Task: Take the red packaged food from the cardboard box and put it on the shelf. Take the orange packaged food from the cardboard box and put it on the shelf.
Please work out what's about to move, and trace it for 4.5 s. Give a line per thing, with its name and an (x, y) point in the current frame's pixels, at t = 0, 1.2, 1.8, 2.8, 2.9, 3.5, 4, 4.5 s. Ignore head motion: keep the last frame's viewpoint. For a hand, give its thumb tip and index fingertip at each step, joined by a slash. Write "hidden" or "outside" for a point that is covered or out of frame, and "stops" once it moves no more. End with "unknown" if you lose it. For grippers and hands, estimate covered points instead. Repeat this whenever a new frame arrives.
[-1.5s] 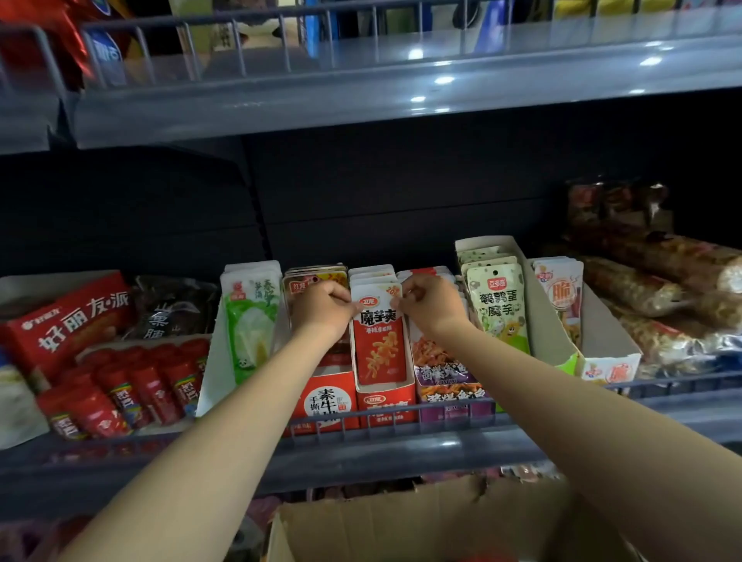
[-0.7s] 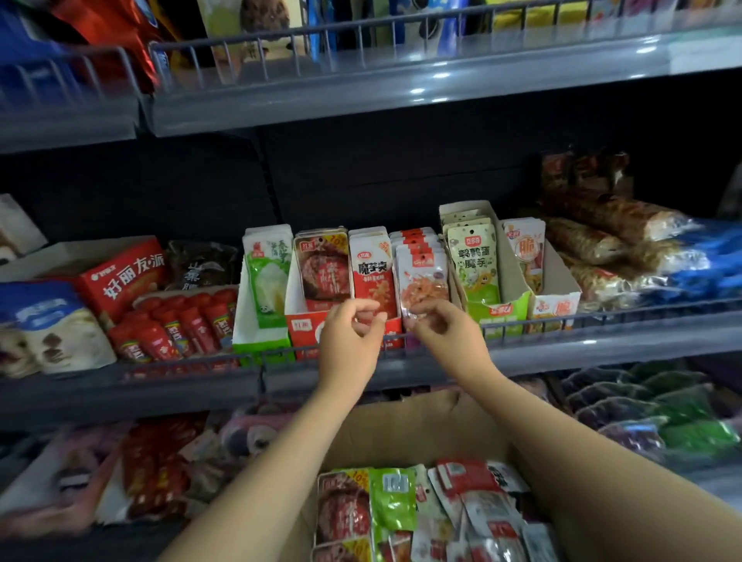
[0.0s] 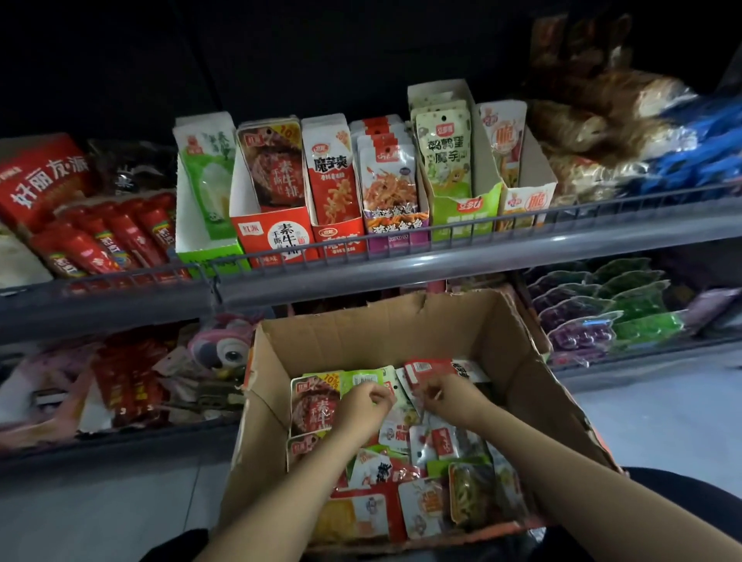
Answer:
white and orange pickled vegetable packet with red lettering: (398, 423) (405, 435) (391, 361) (491, 217) (490, 209) (511, 113) (517, 132) (502, 159)
left hand: (393, 392)/(391, 392) (400, 402)/(385, 412) (363, 305)/(364, 317) (470, 156)/(483, 168) (468, 152)/(482, 165) (493, 56)/(489, 67) (520, 76)/(514, 83) (500, 120)/(499, 112)
right hand: (417, 402)/(413, 399) (413, 413)/(407, 413) (403, 333)/(408, 342) (489, 239)/(489, 207) (490, 229)/(491, 196) (539, 203)/(536, 159) (523, 222)/(527, 177) (525, 223)/(530, 175)

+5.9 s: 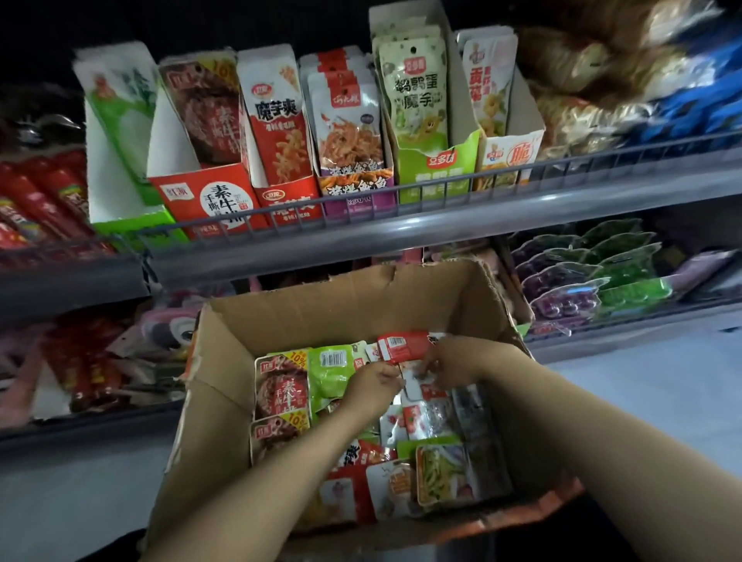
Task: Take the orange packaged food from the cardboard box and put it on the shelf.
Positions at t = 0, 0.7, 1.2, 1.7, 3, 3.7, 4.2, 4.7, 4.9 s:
purple and white squid snack packet: (422, 380) (414, 363) (413, 343) (402, 273) (347, 121) (344, 127) stops
left hand: (403, 379)/(400, 373) (407, 358)/(408, 349) (382, 296)/(385, 306) (364, 226)/(363, 237) (332, 60)/(335, 63) (325, 99)/(322, 77) (351, 278)/(355, 267) (387, 375)/(391, 371) (396, 408)/(393, 404)
right hand: (429, 385)/(417, 371) (432, 381)/(416, 357) (415, 288)/(434, 307) (423, 224)/(425, 255) (408, 207)/(416, 154) (403, 215)/(406, 157) (383, 307)/(375, 276) (405, 377)/(398, 371) (418, 397)/(410, 385)

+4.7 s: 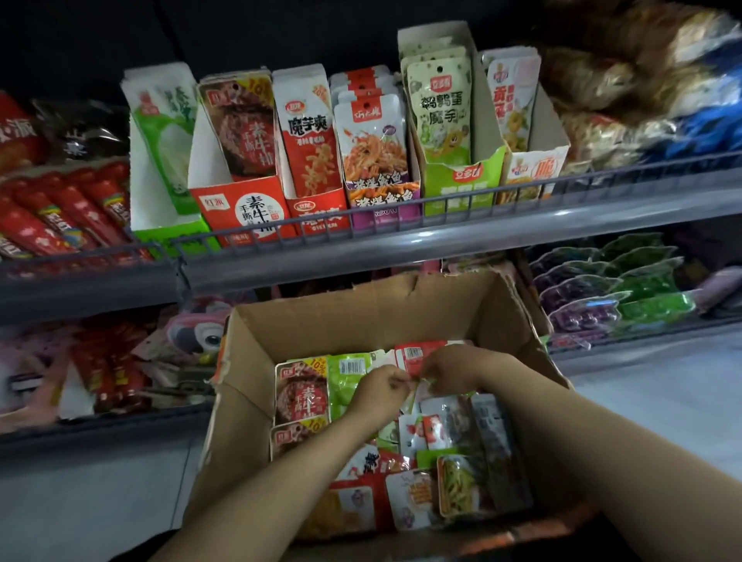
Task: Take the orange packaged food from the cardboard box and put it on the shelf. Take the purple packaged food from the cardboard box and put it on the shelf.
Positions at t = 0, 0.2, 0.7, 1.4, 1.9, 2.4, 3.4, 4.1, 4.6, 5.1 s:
green bamboo shoot packet: (427, 445) (427, 445) (404, 412) (361, 342) (301, 303) (282, 299) (181, 187) (133, 98) (173, 153) (177, 154)
left hand: (407, 383)/(410, 380) (415, 417)/(412, 413) (384, 367)/(388, 373) (326, 310)/(311, 302) (323, 284)/(262, 249) (231, 247)/(267, 234) (158, 219)/(153, 196) (204, 256)/(192, 218) (194, 249)/(189, 217) (189, 240)/(174, 202)
right hand: (425, 386)/(418, 381) (438, 407)/(429, 394) (412, 379)/(411, 380) (373, 310)/(370, 321) (337, 320)/(328, 315) (312, 314)/(307, 306) (176, 136)/(176, 131) (113, 51)/(131, 41) (162, 108)/(180, 82) (172, 100)/(189, 94)

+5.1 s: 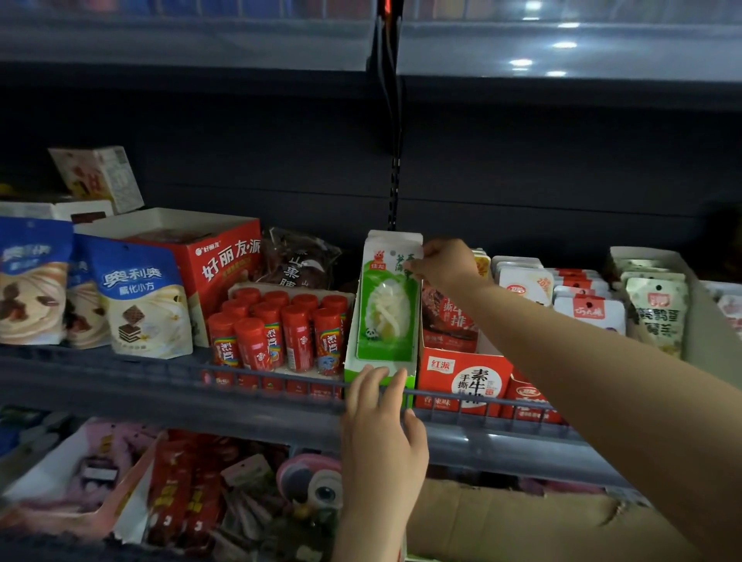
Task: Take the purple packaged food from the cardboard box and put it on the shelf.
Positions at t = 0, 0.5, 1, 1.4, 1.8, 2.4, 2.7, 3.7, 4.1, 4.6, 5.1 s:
red and white konjac snack packet: outside outside outside outside outside outside outside (585, 538) (586, 399) (556, 289) (523, 320)
left hand: (409, 399)/(402, 354) (414, 401)/(404, 351) (513, 502)/(504, 464) outside outside outside outside (588, 472)/(561, 450) (511, 423)/(514, 397) (530, 425)/(521, 364) (526, 428)/(525, 366)
right hand: (405, 261)/(415, 257) (427, 269)/(435, 266) (578, 469)/(582, 462) outside outside outside outside (609, 523)/(614, 536) (602, 385)/(612, 397) (571, 278)/(580, 261) (544, 312)/(551, 272)

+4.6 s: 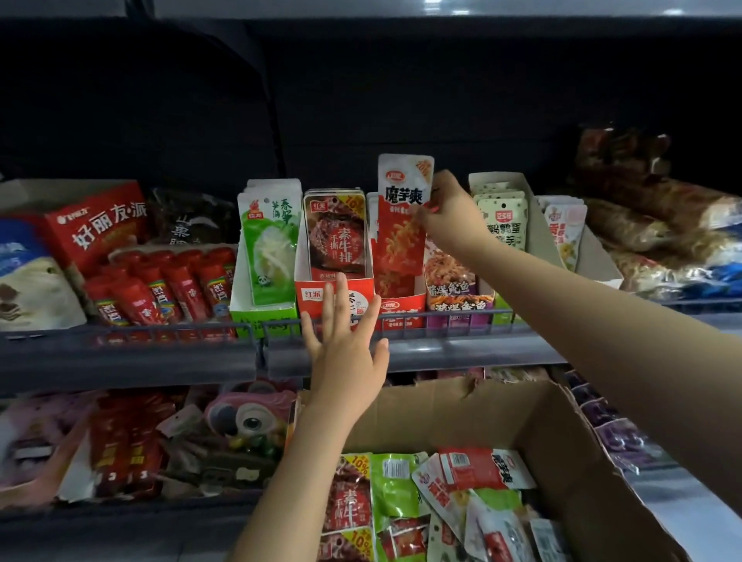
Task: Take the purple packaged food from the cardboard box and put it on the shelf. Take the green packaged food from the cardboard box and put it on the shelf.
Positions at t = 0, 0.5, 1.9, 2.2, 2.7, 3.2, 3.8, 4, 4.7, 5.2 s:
red and white konjac snack packet: (403, 216) (392, 247) stops
orange and white crispy vegetable packet: outside outside outside outside outside outside outside (464, 542) (433, 443) (464, 372)
left hand: (385, 330)/(377, 283) (383, 333)/(380, 284) (425, 409)/(426, 391) (437, 479)/(438, 473) outside/(423, 559) outside outside/(424, 561) (428, 520)/(417, 515) (414, 405)/(412, 408) (427, 392)/(427, 377)
right hand: (411, 204)/(421, 188) (408, 238)/(412, 202) (466, 407)/(469, 382) (458, 472)/(457, 456) outside/(454, 555) outside (462, 554)/(461, 554) (466, 512)/(473, 527) (450, 445)/(447, 449) (501, 361)/(500, 376)

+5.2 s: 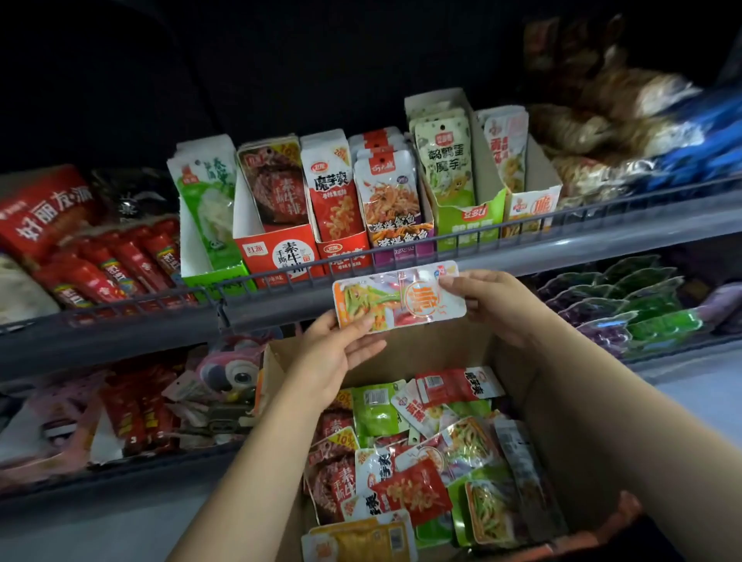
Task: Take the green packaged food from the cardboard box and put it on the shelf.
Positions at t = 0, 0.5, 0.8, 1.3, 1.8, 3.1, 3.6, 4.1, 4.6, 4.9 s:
orange and white crispy vegetable packet: (399, 298) (489, 292) (503, 244) (518, 101) (524, 145) (508, 153) stops
red and white konjac snack packet: (400, 496) (400, 496) (400, 496) (400, 496) (400, 496) (400, 496) (400, 496) (400, 496) (408, 492) (409, 452)
left hand: (371, 322)/(371, 309) (461, 270)/(459, 267) (479, 218)/(476, 227) (494, 77)/(491, 87) (504, 122)/(506, 120) (472, 231)/(472, 206) (409, 397)/(410, 376) (404, 482)/(403, 455) (400, 478)/(402, 473) (409, 436)/(398, 445)
right hand: (439, 283)/(440, 297) (474, 236)/(475, 249) (534, 198)/(512, 205) (534, 207)/(528, 181) (536, 206)/(523, 188) (493, 279)/(494, 232) (441, 408)/(426, 381) (438, 481)/(427, 464) (435, 467)/(435, 471) (419, 410)/(421, 419)

